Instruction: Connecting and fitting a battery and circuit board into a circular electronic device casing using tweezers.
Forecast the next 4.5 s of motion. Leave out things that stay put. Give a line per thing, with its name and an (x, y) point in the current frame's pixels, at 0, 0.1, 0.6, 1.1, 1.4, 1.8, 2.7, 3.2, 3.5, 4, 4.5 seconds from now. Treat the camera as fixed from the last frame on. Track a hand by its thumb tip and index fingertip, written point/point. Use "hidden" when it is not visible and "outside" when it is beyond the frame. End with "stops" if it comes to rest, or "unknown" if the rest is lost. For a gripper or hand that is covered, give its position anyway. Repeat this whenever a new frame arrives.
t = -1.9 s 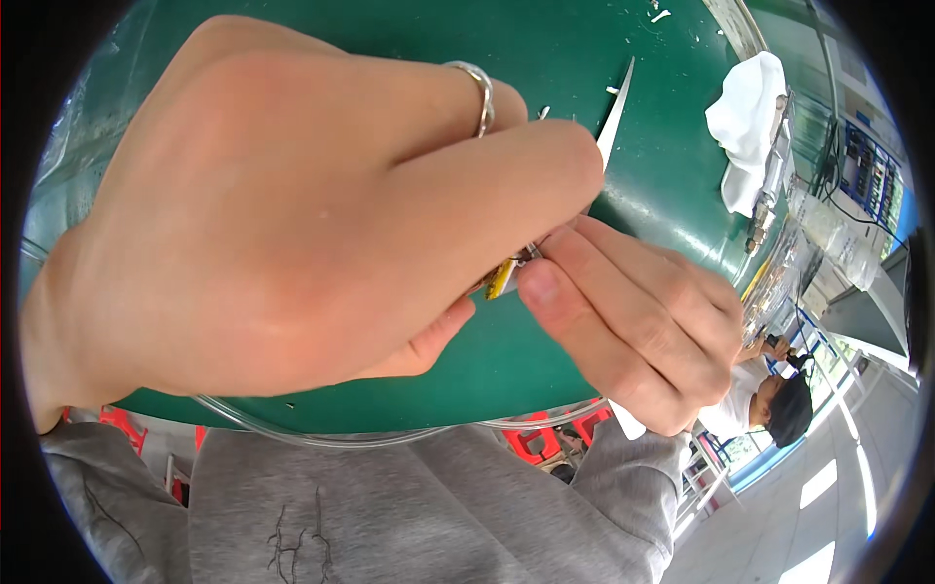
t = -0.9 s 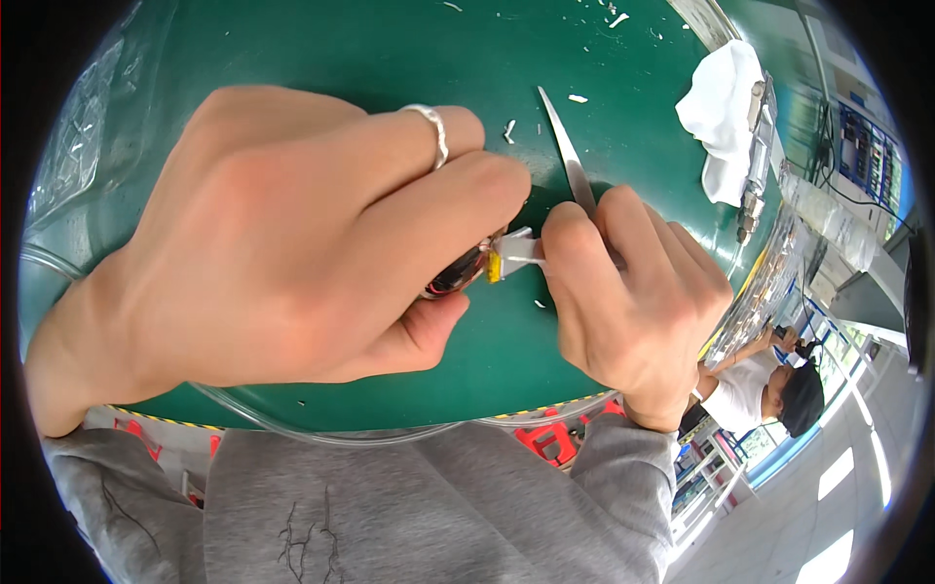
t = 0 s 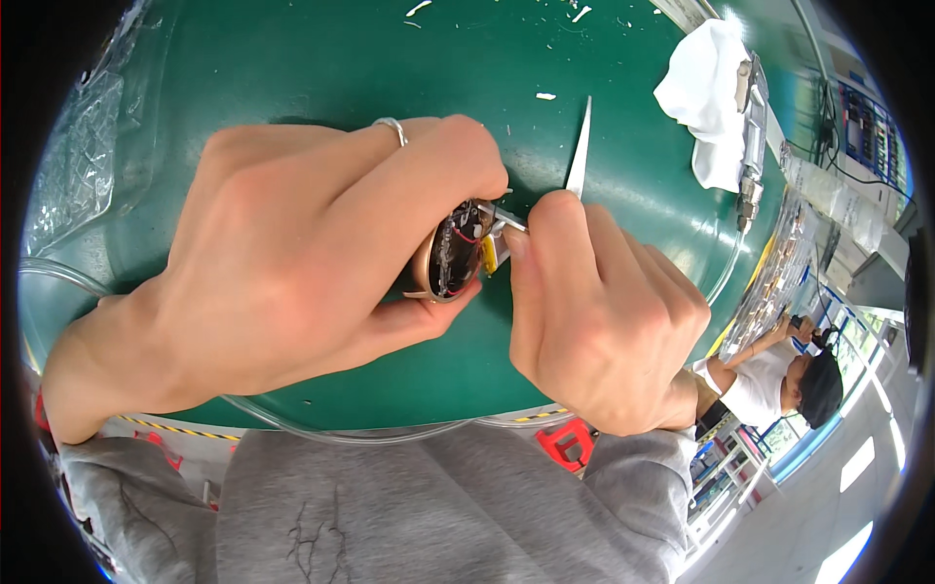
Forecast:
slim pointed metal tweezers: (513, 220) (512, 221) (498, 217) (499, 224) (499, 229) (499, 229) (498, 224) (534, 228) (751, 251) (689, 284) (618, 267)
left hand: (419, 262)/(468, 190) (416, 263)/(462, 193) (429, 259)/(480, 186) (446, 248)/(491, 179) (427, 246)/(486, 178) (428, 247)/(479, 182) (425, 255)/(482, 183) (420, 248)/(468, 181) (432, 256)/(476, 183) (423, 253)/(452, 183) (460, 244)/(492, 176)
right hand: (529, 237)/(558, 256) (530, 238)/(556, 254) (542, 235)/(554, 245) (569, 245)/(576, 266) (525, 243)/(557, 264) (519, 245)/(550, 262) (531, 238)/(559, 261) (544, 229)/(541, 221) (774, 314)/(837, 170) (635, 273)/(576, 208) (535, 238)/(544, 190)

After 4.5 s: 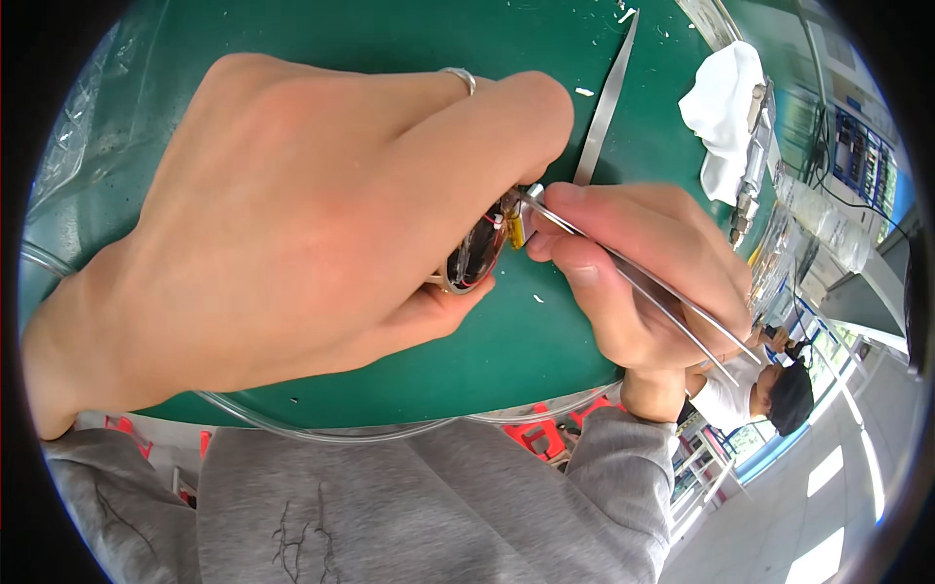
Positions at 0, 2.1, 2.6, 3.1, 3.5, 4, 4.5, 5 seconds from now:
round gold watch casing with attached battery: (476, 250) (447, 279) (434, 275) (426, 231) (445, 254) (472, 281) (475, 276) (478, 272)
slim pointed metal tweezers: (637, 277) (606, 372) (630, 328) (744, 223) (691, 260) (648, 319) (658, 331) (652, 222)
left hand: (465, 238)/(516, 168) (418, 261)/(492, 189) (391, 259)/(452, 182) (384, 231)/(488, 165) (387, 274)/(468, 176) (396, 269)/(519, 149) (386, 275)/(514, 161) (361, 281)/(485, 171)
right hand: (549, 238)/(569, 189) (498, 300)/(516, 245) (540, 339)/(549, 260) (741, 267)/(782, 148) (714, 269)/(647, 175) (557, 361)/(547, 262) (505, 347)/(544, 270) (573, 232)/(574, 229)

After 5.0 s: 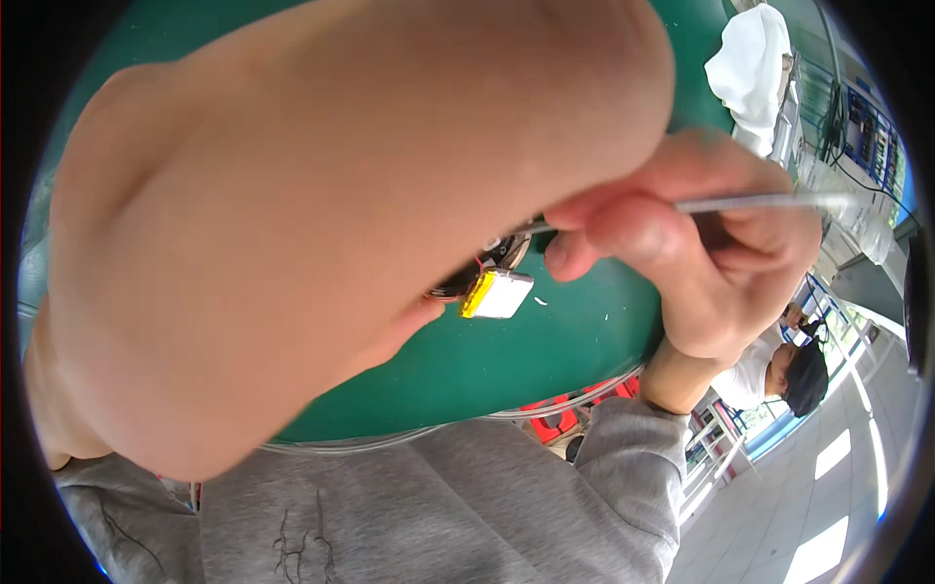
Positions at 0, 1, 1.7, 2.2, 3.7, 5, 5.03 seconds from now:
round gold watch casing with attached battery: (482, 266) hidden (456, 167) (455, 241) (478, 246) hidden hidden
slim pointed metal tweezers: (694, 206) (673, 351) (595, 314) (616, 289) (646, 277) (577, 364) (570, 364)
left hand: (347, 281)/(485, 142) (359, 290)/(493, 113) (429, 275)/(516, 92) (413, 274)/(500, 102) (412, 217)/(496, 105) (383, 204)/(495, 129) (380, 206)/(495, 131)
right hand: (600, 217)/(598, 210) (516, 309)/(556, 245) (502, 264)/(541, 225) (521, 248)/(554, 206) (523, 274)/(546, 222) (487, 305)/(509, 262) (481, 304)/(509, 264)

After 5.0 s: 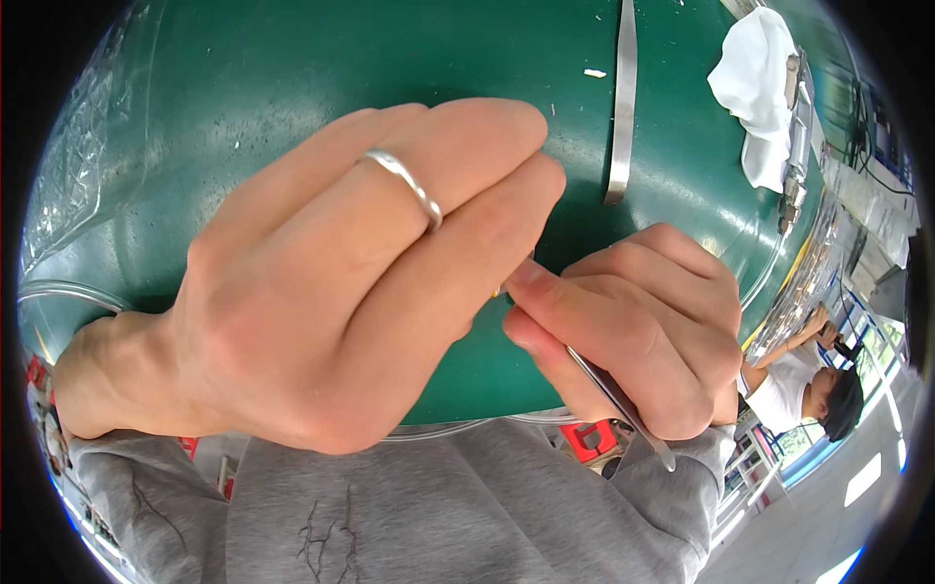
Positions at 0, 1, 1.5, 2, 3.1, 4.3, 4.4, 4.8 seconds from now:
slim pointed metal tweezers: (595, 374) (641, 340) (640, 350) (632, 354) (634, 352) (652, 311) (658, 307) (659, 304)
left hand: (429, 219)/(529, 155) (434, 241)/(532, 148) (406, 230)/(499, 168) (389, 263)/(500, 158) (404, 240)/(502, 158) (417, 234)/(531, 133) (426, 237)/(541, 139) (433, 243)/(534, 134)
right hand: (517, 314)/(542, 276) (526, 308)/(576, 268) (516, 282)/(572, 237) (516, 313)/(556, 266) (550, 296)/(562, 269) (552, 282)/(586, 238) (557, 282)/(592, 234) (565, 282)/(584, 223)

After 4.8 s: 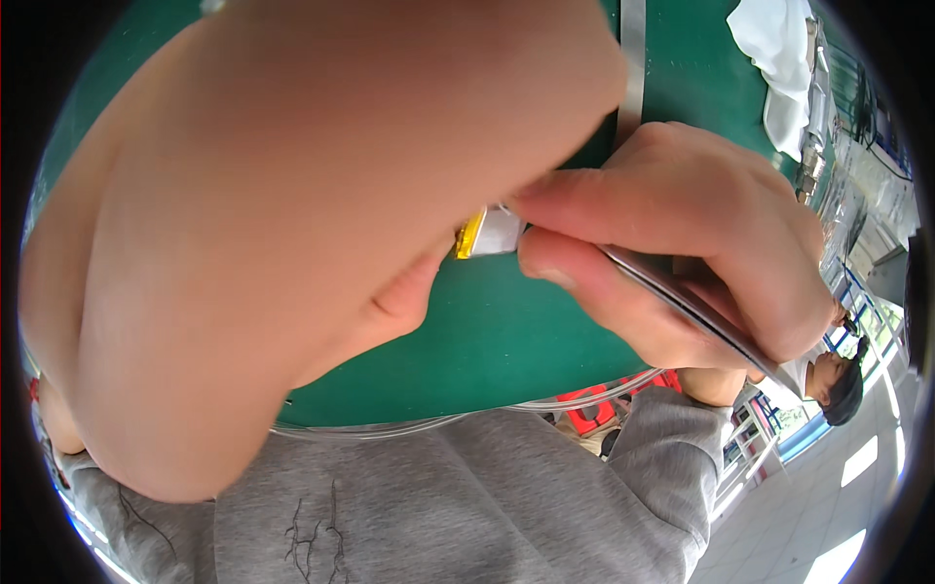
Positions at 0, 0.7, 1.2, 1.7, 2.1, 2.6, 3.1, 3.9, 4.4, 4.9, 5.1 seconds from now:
round gold watch casing with attached battery: (475, 226) (434, 208) (518, 211) (492, 240) (442, 240) (450, 258) (453, 261) (454, 272) (454, 278) (435, 249) (415, 249)
slim pointed metal tweezers: (657, 285) (661, 283) (683, 292) (668, 313) (649, 332) (636, 326) (647, 321) (662, 300) (686, 246) (655, 270) (663, 298)
left hand: (362, 221)/(474, 69) (366, 222)/(469, 51) (404, 209)/(519, 56) (356, 210)/(536, 91) (322, 212)/(499, 84) (320, 215)/(492, 95) (322, 221)/(495, 101) (318, 222)/(472, 100) (315, 241)/(474, 66) (311, 242)/(483, 18) (335, 204)/(486, 50)
right hand: (536, 257)/(550, 180) (526, 247)/(559, 180) (557, 243)/(588, 177) (519, 248)/(570, 191) (496, 265)/(535, 197) (493, 271)/(530, 216) (496, 245)/(542, 222) (483, 257)/(539, 232) (516, 269)/(532, 203) (507, 245)/(509, 180) (541, 299)/(560, 186)

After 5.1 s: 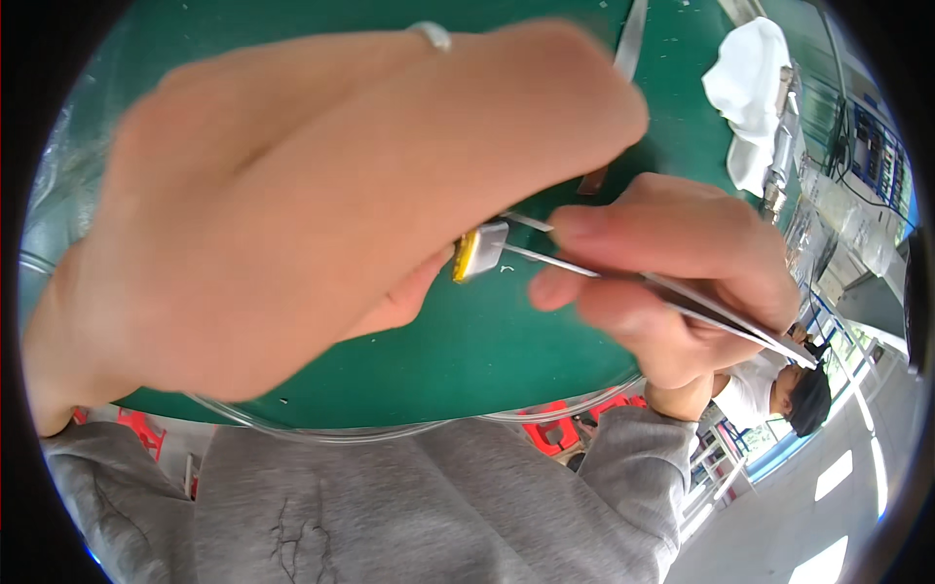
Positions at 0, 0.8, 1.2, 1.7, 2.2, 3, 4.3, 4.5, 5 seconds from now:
round gold watch casing with attached battery: (470, 248) hidden (460, 476) (507, 341) hidden hidden hidden hidden hidden
slim pointed metal tweezers: (657, 289) (641, 176) stops
metal air blow gun with hose: (785, 149) (798, 164) (811, 130) (614, 468) (527, 364) (496, 334) (541, 297) (539, 301) (537, 322)
right hand: (574, 289)/(592, 207) (763, 184)/(791, 171) (793, 160)/(790, 142) (586, 461)/(593, 427) (506, 353)/(500, 344) (481, 327)/(479, 325) (515, 268)/(520, 267) (514, 272)/(518, 269) (516, 306)/(511, 304)

